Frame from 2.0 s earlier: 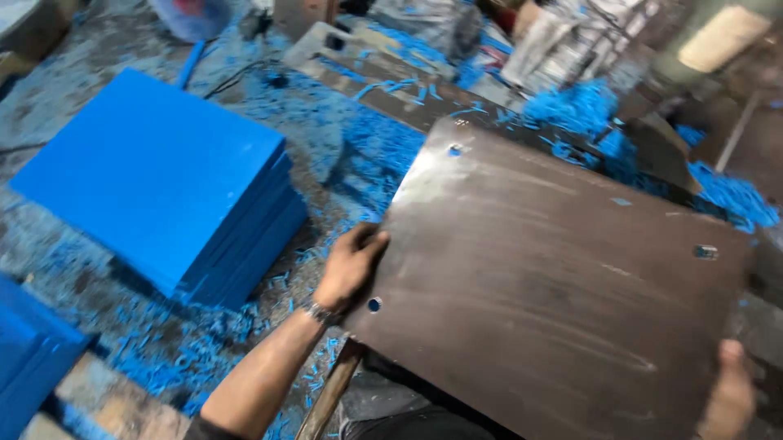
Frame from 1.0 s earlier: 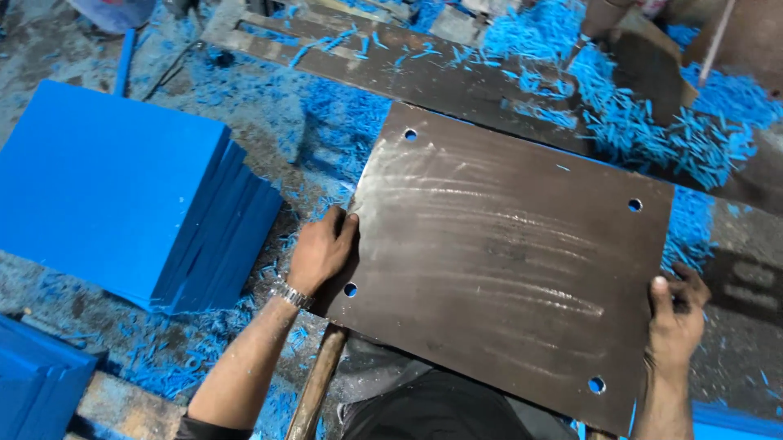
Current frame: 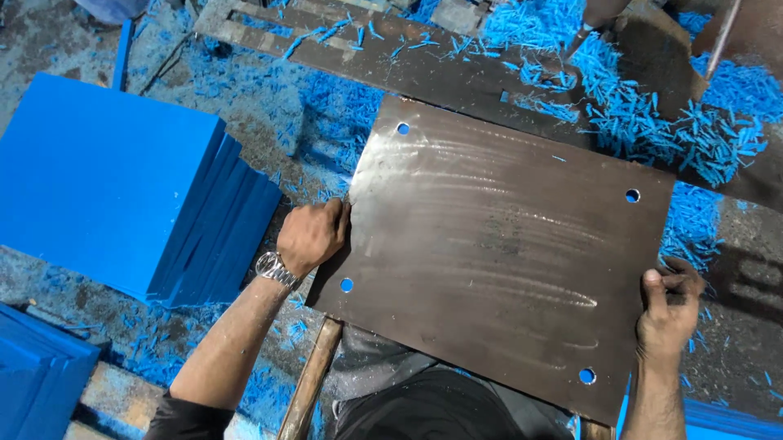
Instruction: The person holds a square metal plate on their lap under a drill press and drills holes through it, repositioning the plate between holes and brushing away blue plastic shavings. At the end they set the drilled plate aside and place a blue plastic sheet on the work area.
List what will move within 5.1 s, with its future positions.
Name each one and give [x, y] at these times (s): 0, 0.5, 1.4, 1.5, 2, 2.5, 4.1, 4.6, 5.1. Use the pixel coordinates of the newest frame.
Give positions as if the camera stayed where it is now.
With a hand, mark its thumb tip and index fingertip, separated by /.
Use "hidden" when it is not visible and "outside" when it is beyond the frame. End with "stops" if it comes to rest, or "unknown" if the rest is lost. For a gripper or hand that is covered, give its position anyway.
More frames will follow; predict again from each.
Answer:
square metal plate with corner holes: [492, 248] [494, 250] [494, 248] [494, 249] [483, 252] [451, 228] [472, 172] [466, 175] [466, 178]
drill press feed lever: [723, 37] [723, 37] [723, 37] [723, 37] [723, 37] [723, 37] [723, 37] [723, 37] outside
left hand: [345, 210]/[331, 222] [349, 217]/[339, 218] [343, 227]/[333, 230] [345, 224]/[332, 230] [350, 219]/[329, 235] [318, 227]/[303, 232] [388, 153]/[364, 125] [547, 113]/[520, 53] [552, 115]/[515, 55]
right hand: [651, 280]/[661, 292] [654, 285]/[664, 296] [654, 276]/[665, 291] [656, 274]/[667, 289] [652, 341]/[646, 343] [602, 274]/[595, 284] [668, 161]/[692, 175] unknown

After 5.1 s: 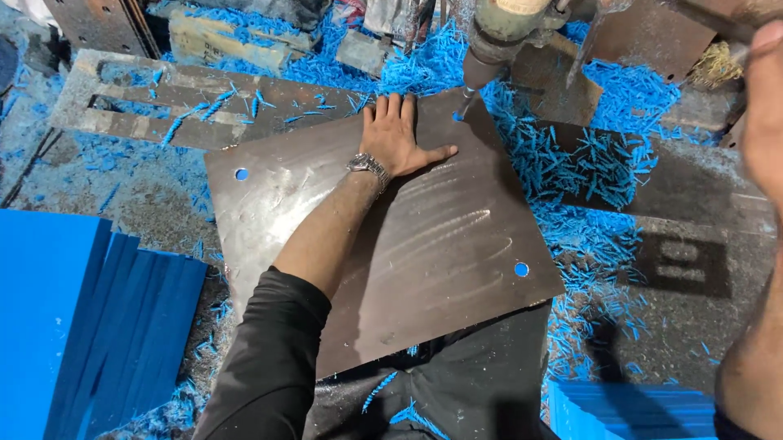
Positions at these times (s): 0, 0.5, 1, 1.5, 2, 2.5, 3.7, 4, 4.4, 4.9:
drill press feed lever: [710, 17] [685, 69] [667, 81] [660, 83] [648, 83] [636, 89] [626, 96] [622, 95] [625, 83] [619, 90]
right hand: [759, 42]/[724, 35] [701, 105]/[705, 87] [670, 128]/[684, 117] [667, 139]/[674, 132] [651, 144]/[665, 136] [630, 152]/[653, 155] [614, 157]/[633, 158] [608, 160]/[624, 168] [613, 139]/[634, 172] [598, 145]/[608, 163]

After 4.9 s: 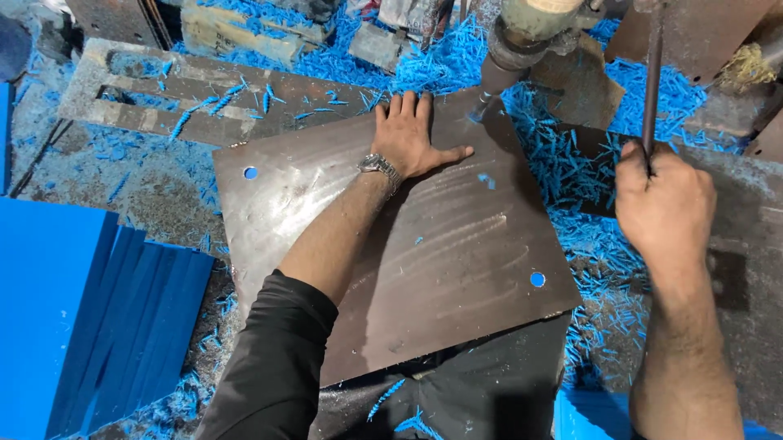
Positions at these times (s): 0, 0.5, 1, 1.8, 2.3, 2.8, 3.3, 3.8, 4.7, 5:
drill press feed lever: [652, 88] [641, 85] [640, 88] [628, 84] [620, 82] [618, 85] [613, 79] [612, 73] [604, 69] [601, 67]
right hand: [631, 149]/[640, 168] [622, 151]/[621, 164] [615, 149]/[612, 152] [600, 141]/[597, 155] [593, 130]/[584, 148] [589, 127]/[577, 144] [576, 127]/[566, 144] [575, 122]/[566, 142] [569, 103]/[557, 123] [567, 98]/[561, 117]

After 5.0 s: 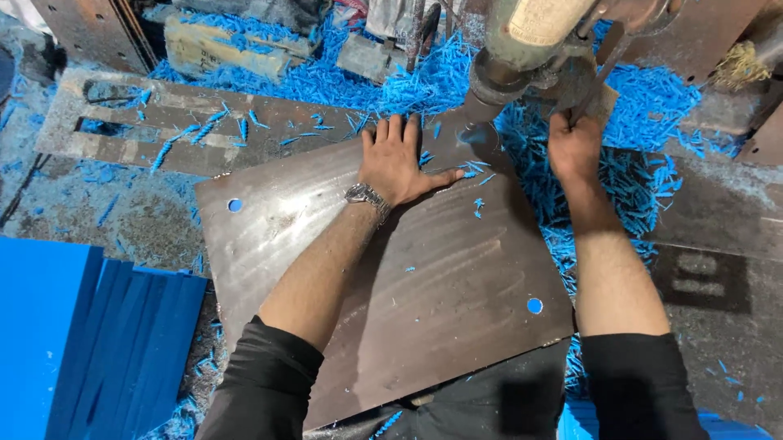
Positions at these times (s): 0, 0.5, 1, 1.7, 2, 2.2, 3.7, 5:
drill press feed lever: [598, 81] [601, 68] [602, 65] [596, 56] [603, 47] [605, 43] [614, 44] [612, 94]
right hand: [564, 113]/[558, 131] [563, 95]/[558, 115] [570, 70]/[564, 85] [568, 58]/[560, 66] [587, 38]/[573, 57] [604, 44]/[583, 51] [598, 44]/[585, 42] unknown

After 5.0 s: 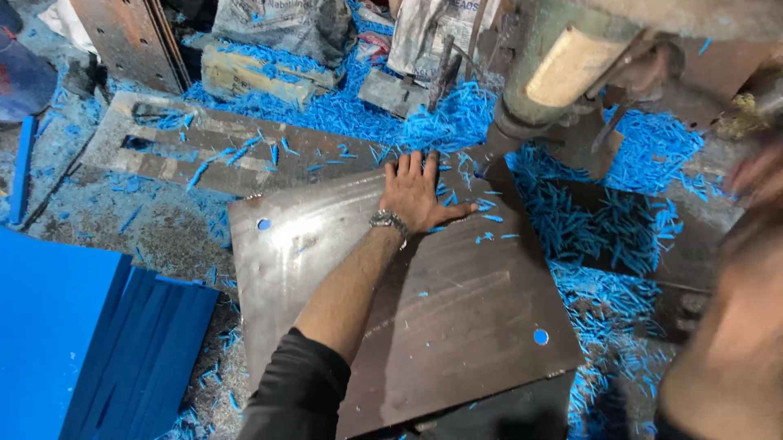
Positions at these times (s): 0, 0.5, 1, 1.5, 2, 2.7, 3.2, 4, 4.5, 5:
square metal plate with corner holes: [399, 291] [391, 324] [388, 334] [387, 322] [313, 297] [326, 288] [344, 342] [403, 301] [409, 294] [360, 321]
left hand: [476, 209]/[429, 150] [481, 250]/[441, 185] outside/[631, 411] outside/[368, 430] [175, 359]/[145, 339] [197, 292]/[174, 297] [225, 306]/[216, 295] [300, 256]/[288, 248] [304, 246]/[291, 236] [245, 295]/[236, 281]

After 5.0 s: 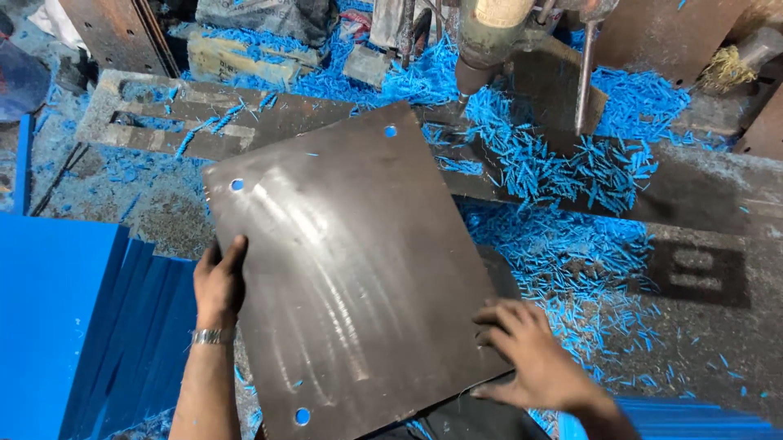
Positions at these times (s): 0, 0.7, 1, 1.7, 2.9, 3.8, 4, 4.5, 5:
square metal plate with corner holes: [352, 271] [339, 273] [347, 270] [351, 271] [398, 269] [406, 255] [408, 256] [414, 257] [414, 259]
pile of blue plastic shavings: [573, 169] [586, 164] [597, 166] [647, 177] [638, 186] stops
left hand: [239, 243]/[231, 236] [226, 238]/[205, 241] [232, 239]/[215, 235] [234, 244]/[231, 235] [293, 226]/[285, 217] [300, 211]/[262, 206] [327, 195]/[285, 167] [455, 158]/[420, 105] [456, 161]/[417, 108]
right hand: [477, 390]/[478, 337] [503, 149]/[521, 139] [485, 155]/[499, 137] [585, 203]/[618, 198] [527, 403]/[524, 368] [518, 388]/[526, 345] [521, 389]/[528, 344] unknown

